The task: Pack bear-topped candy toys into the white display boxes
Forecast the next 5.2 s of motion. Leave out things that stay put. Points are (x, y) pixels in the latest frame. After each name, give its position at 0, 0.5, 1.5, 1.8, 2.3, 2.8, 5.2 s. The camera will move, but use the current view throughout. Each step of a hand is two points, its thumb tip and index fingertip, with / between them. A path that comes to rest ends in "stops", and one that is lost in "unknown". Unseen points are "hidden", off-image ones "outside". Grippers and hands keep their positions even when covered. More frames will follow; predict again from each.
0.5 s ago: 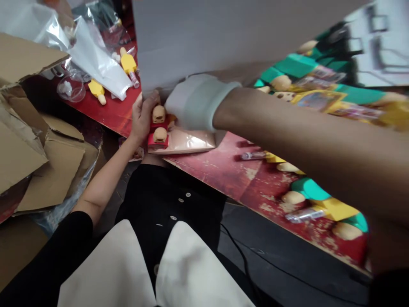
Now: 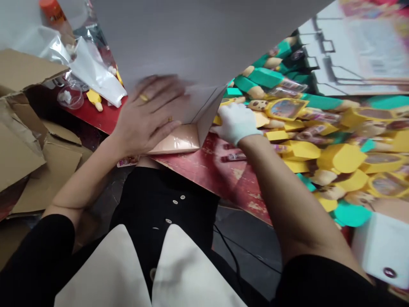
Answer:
white display box with pink printed front: (192, 64) (181, 76) (182, 78) (178, 81) (178, 86) (171, 75) (179, 59)
yellow bear-topped candy toy: (222, 115) (241, 138) (165, 121) stops
yellow bear-topped candy toy: hidden hidden hidden (207, 150) (189, 145) (163, 134) (167, 136)
left hand: (167, 132)/(174, 113) (214, 155)/(215, 144) (176, 166)/(179, 153) (198, 155)/(209, 156) (169, 174)/(169, 162) (165, 167)/(168, 160) (181, 163)/(189, 152)
right hand: (210, 125)/(220, 115) (252, 148)/(247, 133) (227, 119)/(229, 121) (218, 168)/(218, 157) (194, 150)/(202, 139) (170, 138)/(167, 131) (185, 121)/(187, 106)

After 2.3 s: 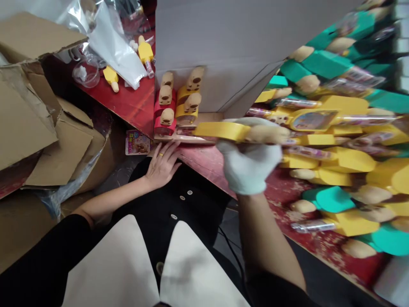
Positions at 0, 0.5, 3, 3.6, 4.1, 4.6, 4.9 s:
white display box with pink printed front: (214, 60) (205, 46) (221, 22) (211, 15) (217, 21) (230, 40) (227, 41)
yellow bear-topped candy toy: (222, 131) (183, 120) (192, 120) stops
green bear-topped candy toy: (389, 240) (389, 240) (389, 240) (405, 229) outside (276, 171) (254, 124)
left hand: (182, 165)/(183, 153) (179, 158)/(182, 150) (196, 155)/(208, 144) (203, 155)/(214, 139) (210, 165)/(222, 151) (232, 169)/(235, 159) (199, 162)/(198, 142)
right hand: (221, 141)/(233, 129) (191, 125)/(189, 117) (213, 106)/(218, 89) (321, 197)/(392, 217) (367, 213)/(367, 207) (303, 178)/(338, 161) (260, 136)/(288, 122)

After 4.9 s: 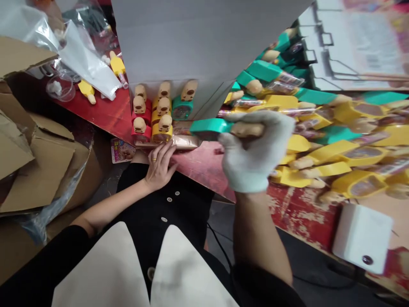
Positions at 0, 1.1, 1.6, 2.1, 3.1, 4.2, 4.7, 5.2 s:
white display box with pink printed front: (182, 60) (182, 34) (185, 58) (182, 65) outside (129, 82) (109, 53) (84, 16)
green bear-topped candy toy: (210, 129) (178, 111) stops
green bear-topped candy toy: hidden (261, 61) (214, 145) (198, 136) (164, 124) stops
stack of flat printed box blanks: (364, 47) (364, 47) (364, 47) (364, 47) (364, 47) (393, 97) (380, 91) (380, 91)
left hand: (179, 164)/(176, 145) (172, 160)/(177, 148) (217, 158)/(213, 145) (173, 166)/(177, 156) (190, 154)/(201, 141) (187, 149)/(198, 132) unknown
right hand: (220, 136)/(237, 123) (243, 68)/(248, 61) (233, 157)/(233, 143) (199, 140)/(208, 128) (236, 120)/(242, 104) outside unknown

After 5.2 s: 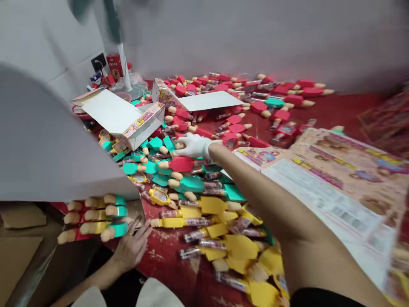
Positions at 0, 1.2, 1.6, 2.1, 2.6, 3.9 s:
white display box with pink printed front: (54, 166) (95, 165) (98, 168) (105, 174) (96, 180) (101, 174)
red bear-topped candy toy: hidden (178, 271) (106, 232) (118, 213) (110, 213) (106, 218)
red bear-topped candy toy: hidden hidden (177, 243) (177, 243) (177, 243) (177, 234)
left hand: (144, 240)/(152, 228) (124, 246)/(131, 231) (125, 242)/(130, 226) (123, 250)/(131, 234) (126, 253)/(129, 234) (126, 249)/(129, 233)
right hand: (173, 152)/(179, 146) (185, 286)/(188, 263) (104, 233)/(109, 222) (118, 222)/(118, 199) (111, 211)/(109, 190) (176, 222)/(171, 199)

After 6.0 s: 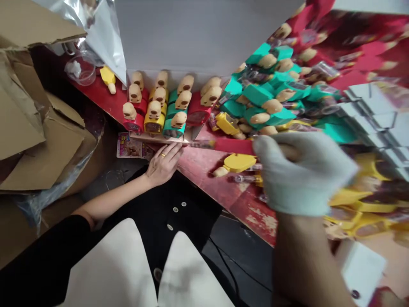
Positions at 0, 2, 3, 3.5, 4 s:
white display box with pink printed front: (189, 51) (175, 127) (181, 106) (181, 106) (187, 101)
left hand: (178, 162)/(185, 150) (160, 153)/(157, 142) (159, 146)/(164, 134) (155, 147)/(161, 140) (145, 146)/(153, 139)
right hand: (261, 142)/(260, 146) (199, 156)/(207, 157) (193, 135)/(202, 136) (202, 130)/(220, 98) (136, 112)/(126, 110)

